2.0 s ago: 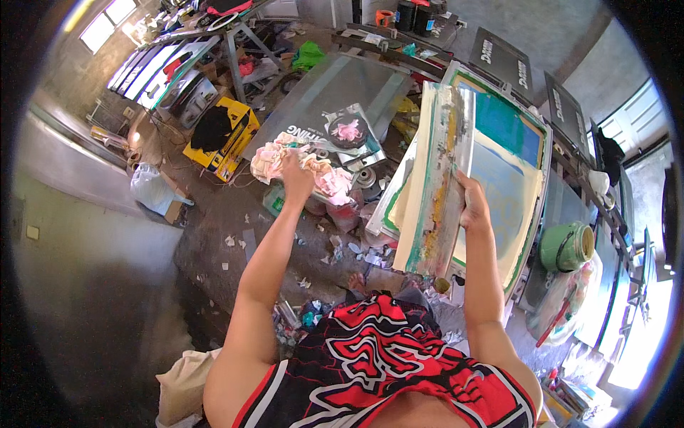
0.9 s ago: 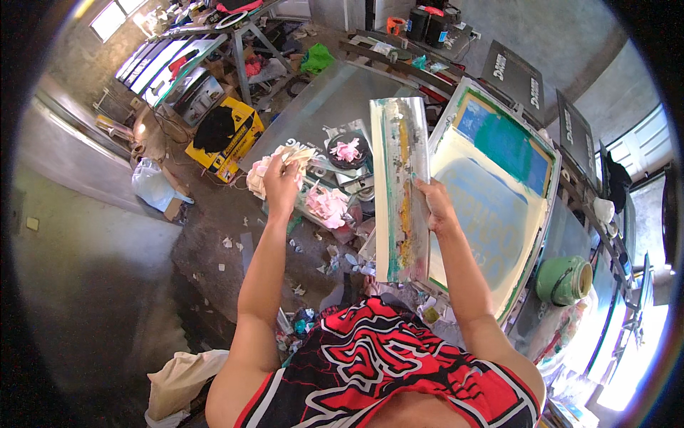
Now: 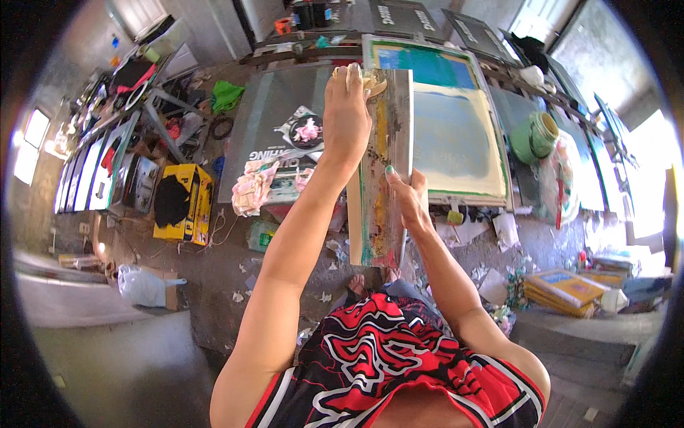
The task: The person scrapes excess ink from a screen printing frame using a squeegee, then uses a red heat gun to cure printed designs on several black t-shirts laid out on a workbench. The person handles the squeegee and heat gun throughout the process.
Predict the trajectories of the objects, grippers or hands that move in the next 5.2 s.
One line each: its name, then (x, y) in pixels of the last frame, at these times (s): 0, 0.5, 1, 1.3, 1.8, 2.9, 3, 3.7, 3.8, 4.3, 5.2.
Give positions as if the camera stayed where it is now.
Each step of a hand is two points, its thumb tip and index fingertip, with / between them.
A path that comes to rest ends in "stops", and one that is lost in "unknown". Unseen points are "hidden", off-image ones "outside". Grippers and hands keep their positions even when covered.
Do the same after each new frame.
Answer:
ink-stained metal squeegee with green blade: (381, 168) (452, 209) (524, 263) (546, 283) (555, 301) (542, 320) (545, 319) (546, 310) stops
small cream-stained rag: (367, 82) (475, 134) (535, 246) (525, 281) (519, 298) (584, 289) (586, 288) (561, 295) (559, 296) (532, 304) (505, 288)
left hand: (361, 91)/(355, 67) (456, 148)/(470, 126) (522, 253)/(537, 241) (508, 290)/(524, 282) (498, 302)/(515, 302) (586, 286)/(580, 288) (585, 286)/(579, 288) (561, 292)/(555, 291) (557, 293)/(551, 292) (530, 300)/(526, 300) (507, 286)/(504, 290)
right hand: (389, 170)/(390, 172) (465, 213)/(455, 217) (538, 269)/(523, 273) (558, 290)/(546, 285) (570, 309)/(559, 302) (548, 324)/(537, 328) (549, 324)/(538, 328) (557, 315)/(545, 317) stops

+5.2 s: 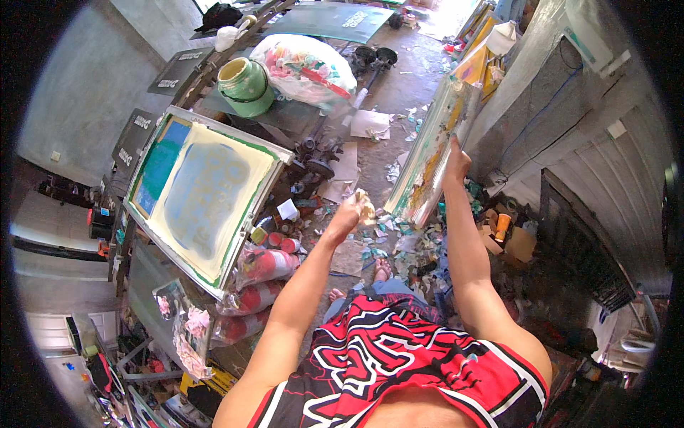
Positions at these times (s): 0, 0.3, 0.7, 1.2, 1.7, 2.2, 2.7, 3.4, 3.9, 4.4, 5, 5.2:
ink-stained metal squeegee with green blade: (433, 150) (423, 162) (423, 172) (442, 166) (448, 163) (481, 160) (526, 203) (339, 160) (196, 276) (189, 297) (195, 287) (203, 277)
small cream-stained rag: (363, 207) (381, 159) (400, 98) (412, 185) (402, 224) (383, 206) (466, 180) hidden hidden hidden hidden hidden
large crumpled pale pink rag: (191, 360) (191, 360) (191, 360) (191, 360) (191, 360) (191, 360) (191, 360) (191, 360) (191, 360) (193, 353) (151, 334) (136, 300)
left hand: (367, 198)/(371, 202) (386, 149)/(388, 147) (408, 96)/(408, 94) (420, 190)/(417, 185) (407, 226)/(405, 223) (385, 197)/(390, 200) (456, 174)/(453, 166) (312, 236)/(314, 228) (207, 339)/(206, 337) (201, 344)/(188, 344) (150, 333)/(155, 332) (133, 291)/(136, 291)
right hand: (453, 136)/(446, 153) (440, 148)/(437, 164) (440, 160)/(437, 179) (463, 151)/(459, 171) (466, 146)/(461, 166) (497, 152)/(493, 170) (540, 201)/(536, 211) (350, 148)/(355, 159) (189, 269)/(201, 265) (180, 288)/(197, 285) (191, 280)/(205, 279) (204, 272)/(215, 266)

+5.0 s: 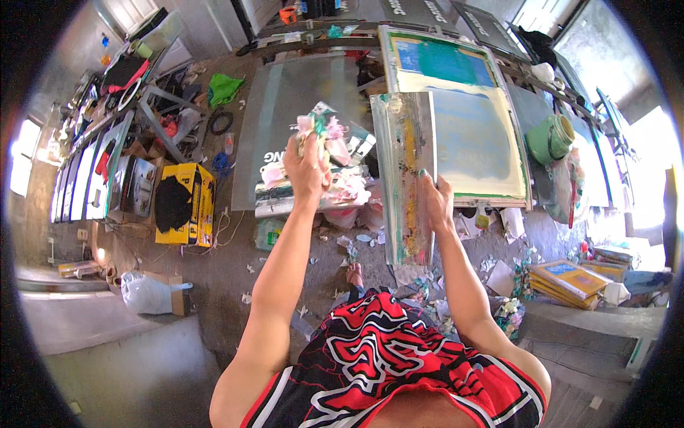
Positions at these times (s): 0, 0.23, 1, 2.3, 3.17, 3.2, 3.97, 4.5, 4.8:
ink-stained metal squeegee with green blade: (407, 177) (442, 192) (550, 287) (560, 285) (548, 300) (548, 300) (556, 313) (565, 321) (558, 310)
large crumpled pale pink rag: (314, 137) (415, 122) (594, 254) (603, 260) (588, 266) (588, 266) (592, 289) (555, 312) (604, 275)
left hand: (314, 135)/(317, 141) (424, 112)/(420, 115) (601, 245)/(597, 251) (602, 266)/(610, 252) (584, 272)/(588, 262) (586, 270)/(588, 262) (585, 296)/(581, 284) (559, 315)/(557, 302) (604, 278)/(599, 268)
right hand: (424, 174)/(421, 185) (461, 198)/(454, 198) (550, 300)/(549, 296) (542, 302)/(546, 297) (537, 313)/(536, 313) (537, 313)/(536, 313) (545, 320)/(541, 323) (556, 326)/(552, 329) (544, 319)/(540, 326)

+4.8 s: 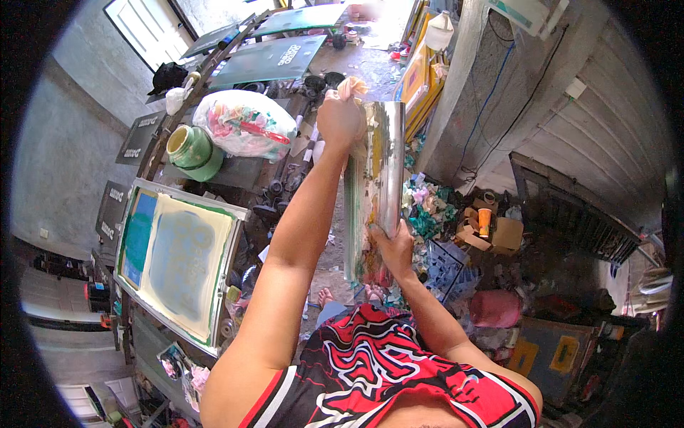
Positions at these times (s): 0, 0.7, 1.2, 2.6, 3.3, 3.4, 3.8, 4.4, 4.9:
ink-stained metal squeegee with green blade: (374, 193) (421, 138) (401, 165) (372, 210) (375, 179) (371, 196) (384, 202) (399, 197) (404, 154)
large crumpled pale pink rag: (347, 94) (369, 233) (346, 222) (347, 118) (358, 202) (345, 167) (332, 117) (345, 149) (369, 187)
left hand: (351, 96)/(339, 102) (370, 222)/(366, 225) (336, 201)/(342, 208) (344, 111)/(340, 122) (357, 186)/(352, 186) (345, 152)/(339, 156) (326, 94)/(335, 98) (344, 119)/(351, 118) (380, 183)/(383, 188)
right hand: (373, 226)/(389, 225) (425, 146)/(431, 151) (391, 183)/(402, 175) (365, 247)/(384, 241) (378, 214)/(394, 205) (371, 232)/(387, 221) (390, 247)/(403, 237) (406, 240)/(416, 230) (407, 177)/(412, 178)

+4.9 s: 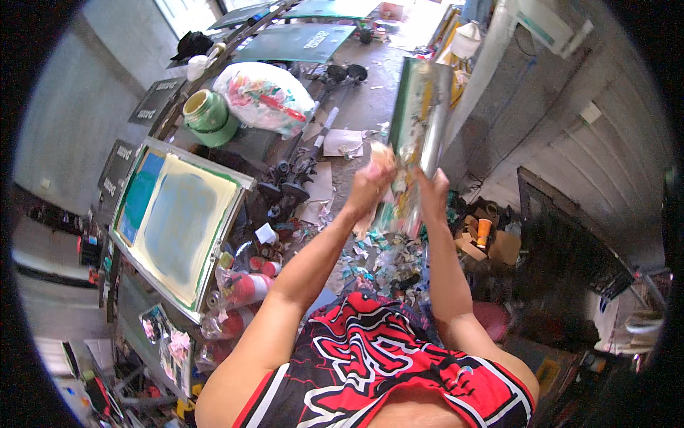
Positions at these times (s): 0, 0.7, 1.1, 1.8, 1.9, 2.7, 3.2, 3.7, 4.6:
ink-stained metal squeegee with green blade: (416, 146) (348, 156) (257, 201) (388, 191) (412, 190) (458, 165) (442, 120) (444, 113) (431, 160)
large crumpled pale pink rag: (377, 171) (281, 265) (177, 344) (250, 253) (286, 223) (411, 98) (428, 58) (459, 49) (458, 62)
left hand: (389, 169)/(391, 174) (317, 253)/(309, 235) (241, 306)/(224, 294) (294, 236)/(289, 223) (318, 217)/(314, 204) (415, 118)/(409, 113) (430, 75)/(433, 77) (454, 55)/(457, 58) (397, 131)/(397, 134)
right hand: (415, 168)/(420, 170) (354, 169)/(358, 166) (266, 219)/(273, 208) (391, 213)/(397, 206) (414, 213)/(419, 207) (456, 190)/(464, 191) (439, 134)/(448, 142) (441, 122)/(449, 131) (445, 170)/(435, 175)

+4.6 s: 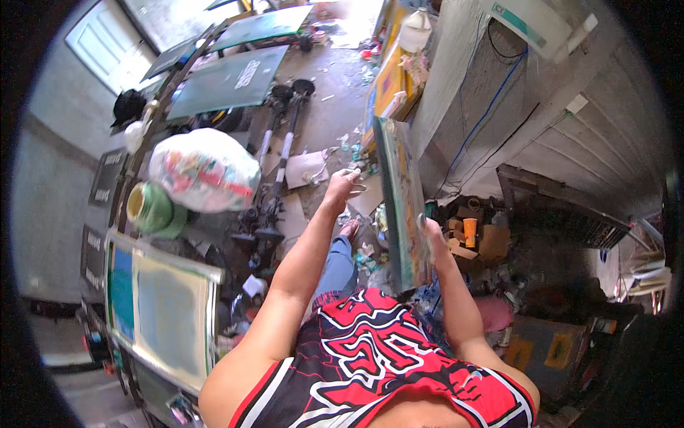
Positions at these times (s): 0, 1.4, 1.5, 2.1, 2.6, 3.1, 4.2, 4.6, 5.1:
ink-stained metal squeegee with green blade: (403, 203) (326, 381) (325, 394) outside (392, 419) (399, 395) hidden hidden hidden
left hand: (357, 170)/(358, 172) (314, 371)/(318, 364) (317, 379)/(321, 371) (344, 403)/(344, 402) (373, 417)/(375, 417) (369, 406)/(368, 405) (254, 421)/(261, 407) outside/(231, 418) (194, 403)/(176, 403)
right hand: (420, 215)/(410, 219) (331, 417)/(349, 404) outside/(348, 419) outside (390, 424)/(396, 421) (409, 401)/(414, 395) (265, 415)/(259, 403) outside/(233, 419) outside/(234, 422)

